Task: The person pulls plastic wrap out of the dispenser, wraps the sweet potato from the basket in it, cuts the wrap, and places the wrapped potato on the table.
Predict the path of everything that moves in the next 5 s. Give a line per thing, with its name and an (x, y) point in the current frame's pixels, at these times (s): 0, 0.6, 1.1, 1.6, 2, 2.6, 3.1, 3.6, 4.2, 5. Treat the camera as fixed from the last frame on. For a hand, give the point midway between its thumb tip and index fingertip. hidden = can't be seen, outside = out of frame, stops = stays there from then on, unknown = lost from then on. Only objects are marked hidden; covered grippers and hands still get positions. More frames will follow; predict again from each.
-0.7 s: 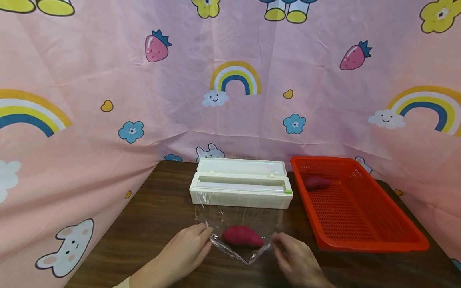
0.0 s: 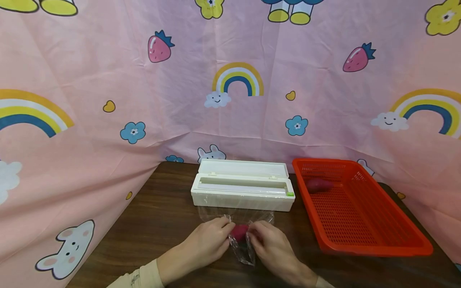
clear plastic wrap sheet: (240, 230) (241, 227) (240, 227) (240, 225) (241, 223) (241, 221) (240, 222) (239, 221) (238, 217) (242, 218)
left hand: (224, 232) (231, 226) (230, 232) (232, 240) (233, 236) (234, 225) (234, 221) (231, 224) (230, 229) (231, 229)

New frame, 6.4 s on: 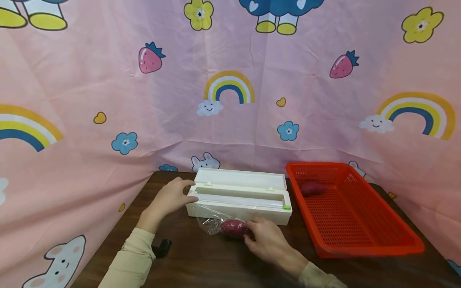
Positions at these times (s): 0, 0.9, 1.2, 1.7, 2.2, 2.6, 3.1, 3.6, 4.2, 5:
green slide cutter: (287, 207) (267, 202) (268, 204) (263, 203) (255, 202) (250, 201) (248, 200) (244, 199) (230, 196) (217, 195)
left hand: (191, 193) (189, 198) (188, 198) (189, 199) stops
right hand: (237, 233) (274, 208) (277, 206) (275, 207) (267, 207) (262, 207) (261, 206) (256, 206) (246, 204) (235, 203)

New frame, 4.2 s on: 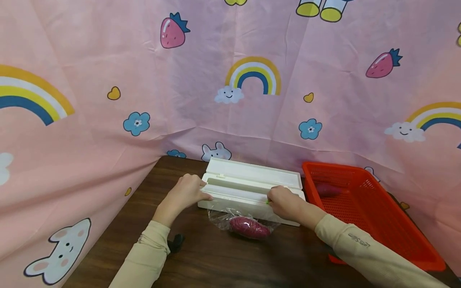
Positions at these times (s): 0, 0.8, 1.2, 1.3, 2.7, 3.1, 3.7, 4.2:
green slide cutter: (269, 202) (256, 200) (257, 197) (256, 197) (226, 194) (223, 193) (213, 191) hidden
right hand: (264, 204) (253, 202) (253, 200) (253, 200) (221, 196) (218, 195) (210, 194) (204, 193)

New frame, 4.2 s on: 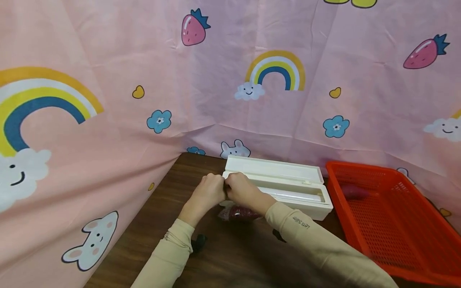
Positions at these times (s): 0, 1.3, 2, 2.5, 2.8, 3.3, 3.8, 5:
purple sweet potato: (243, 213) (249, 217) (266, 231) (275, 235) (279, 236) (272, 236) (274, 234) (275, 229)
clear plastic wrap sheet: (237, 212) (243, 214) (259, 225) (271, 231) (275, 233) (265, 231) (270, 230) (272, 227)
left hand: (217, 192) (235, 191) (255, 213) (259, 223) (265, 225) (252, 222) (258, 229) (253, 230)
right hand: (223, 191) (247, 217) (258, 225) (264, 234) (264, 237) (265, 236) (265, 232) (268, 224)

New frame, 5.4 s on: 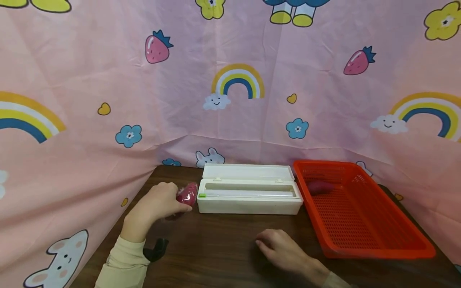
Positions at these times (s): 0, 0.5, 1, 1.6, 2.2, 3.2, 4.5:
purple sweet potato: (185, 198) (174, 205) (177, 209) (179, 209) stops
clear plastic wrap sheet: (185, 197) (174, 205) (177, 209) (179, 210) stops
left hand: (180, 206) (170, 207) (171, 207) (202, 187) (214, 198) (213, 192) (213, 183)
right hand: (247, 240) (251, 240) (256, 229) (263, 203) (266, 198) (265, 193) (268, 194)

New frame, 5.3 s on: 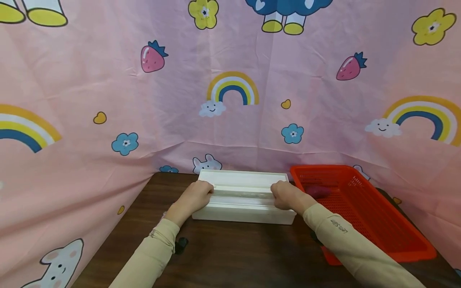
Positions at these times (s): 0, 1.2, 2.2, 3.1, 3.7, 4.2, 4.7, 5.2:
clear plastic wrap sheet: (242, 194) (241, 191) (242, 188) (242, 187) stops
left hand: (203, 194) (201, 180) (199, 176) (196, 174) (195, 171) (195, 170) (195, 168) (194, 165)
right hand: (270, 199) (271, 195) (273, 192) (272, 190) (272, 188) (273, 188) (275, 185) (276, 182)

